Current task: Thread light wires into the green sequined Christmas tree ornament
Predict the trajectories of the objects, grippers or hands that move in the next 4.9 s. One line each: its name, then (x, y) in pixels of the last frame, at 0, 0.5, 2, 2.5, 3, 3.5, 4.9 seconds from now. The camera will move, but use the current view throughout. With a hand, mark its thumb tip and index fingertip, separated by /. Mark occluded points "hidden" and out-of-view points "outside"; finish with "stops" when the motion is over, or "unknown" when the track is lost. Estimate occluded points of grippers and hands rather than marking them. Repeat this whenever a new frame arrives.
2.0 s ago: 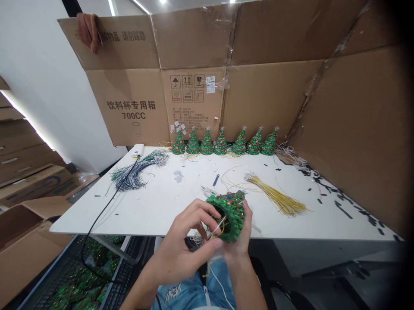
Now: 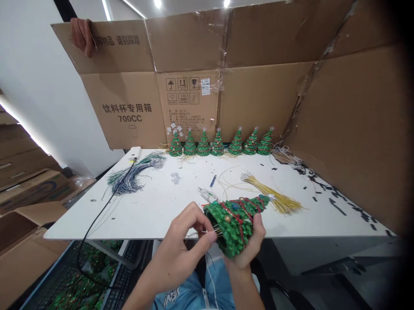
green sequined Christmas tree ornament: (234, 222) (231, 224) hidden (230, 229) (221, 221) stops
bunch of thin light wires: (210, 236) (212, 263) hidden hidden (202, 279) (201, 275) (200, 265)
left hand: (214, 231)/(211, 237) (229, 277)/(220, 280) (219, 245)/(217, 262) (217, 232)/(210, 237) (212, 228)/(207, 226) (213, 228)/(202, 234) (207, 226)/(197, 235)

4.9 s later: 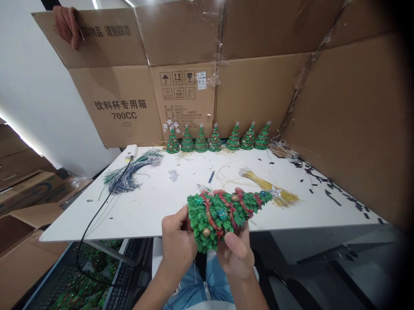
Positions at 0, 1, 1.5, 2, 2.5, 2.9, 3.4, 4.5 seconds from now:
green sequined Christmas tree ornament: (221, 214) (221, 213) (222, 214) (225, 216) (222, 217) (218, 210) (218, 209) (215, 202)
bunch of thin light wires: (199, 261) (197, 253) (196, 255) (200, 257) (198, 257) (194, 250) (195, 249) (197, 240)
left hand: (206, 222)/(196, 231) (203, 219)/(197, 225) (201, 216)/(190, 223) (202, 217)/(198, 231) (205, 218)/(202, 227) (209, 211)/(209, 214) (212, 216)/(208, 215) (206, 209)/(199, 219)
right hand: (228, 228)/(235, 191) (219, 228)/(236, 193) (213, 229)/(243, 194) (208, 232)/(244, 199) (213, 232)/(251, 197) (213, 223)/(236, 193) (211, 219)/(236, 194) (216, 207)/(228, 187)

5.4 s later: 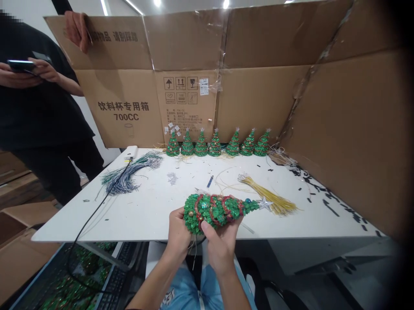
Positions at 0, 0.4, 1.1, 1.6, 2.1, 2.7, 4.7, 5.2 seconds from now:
green sequined Christmas tree ornament: (215, 210) (211, 206) (202, 189) (204, 170) (212, 160) (218, 170) hidden hidden
bunch of thin light wires: (195, 243) (188, 241) (186, 220) (192, 196) (201, 180) (209, 186) hidden hidden
white hot glue gun: (201, 191) (201, 191) (201, 191) (201, 191) (201, 191) (201, 191) (179, 182) (180, 184)
left hand: (205, 213)/(205, 213) (201, 207)/(199, 215) (189, 199)/(187, 205) (191, 176)/(190, 180) (205, 157)/(202, 162) (210, 167)/(208, 173) (174, 193)/(172, 194) (165, 190)/(166, 189)
right hand: (205, 219)/(231, 198) (209, 210)/(226, 192) (200, 189)/(214, 174) (202, 170)/(214, 157) (222, 150)/(213, 150) (227, 156)/(217, 161) unknown

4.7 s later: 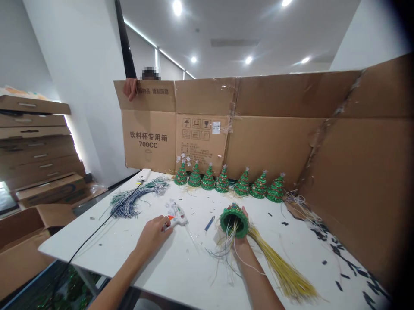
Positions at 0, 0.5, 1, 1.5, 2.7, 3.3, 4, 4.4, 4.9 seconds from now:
green sequined Christmas tree ornament: hidden hidden (234, 222) (229, 222) (229, 218) (233, 220) (227, 218) stops
bunch of thin light wires: hidden hidden (229, 246) (225, 245) (217, 242) (220, 239) (220, 244) stops
white hot glue gun: (178, 216) (178, 218) (172, 214) stops
left hand: (171, 227)/(169, 228) (164, 221)/(165, 221) (163, 215)/(163, 218) (216, 208)/(215, 215) (214, 216)/(212, 209) (229, 237)/(230, 219) (233, 241)/(232, 222) (229, 236)/(230, 225) (233, 241)/(232, 222)

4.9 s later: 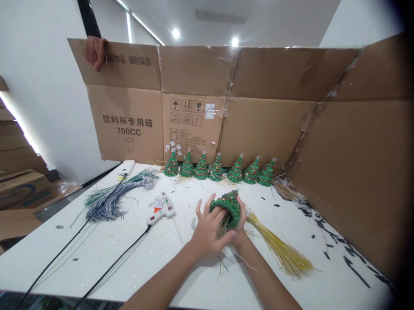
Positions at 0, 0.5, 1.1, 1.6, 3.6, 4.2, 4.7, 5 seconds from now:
green sequined Christmas tree ornament: (227, 208) (226, 207) (226, 207) (224, 207) (213, 203) stops
bunch of thin light wires: (222, 239) (221, 244) (221, 244) (219, 244) (202, 244) stops
left hand: (236, 232)/(233, 212) (224, 219)/(229, 211) (230, 225)/(229, 211) (221, 216)/(226, 211) (208, 209)/(208, 214) (210, 206)/(212, 207) stops
right hand: (237, 196)/(230, 200) (237, 197)/(230, 200) (237, 196)/(229, 199) (234, 196)/(228, 193) (225, 198)/(224, 194) (221, 200)/(222, 196) stops

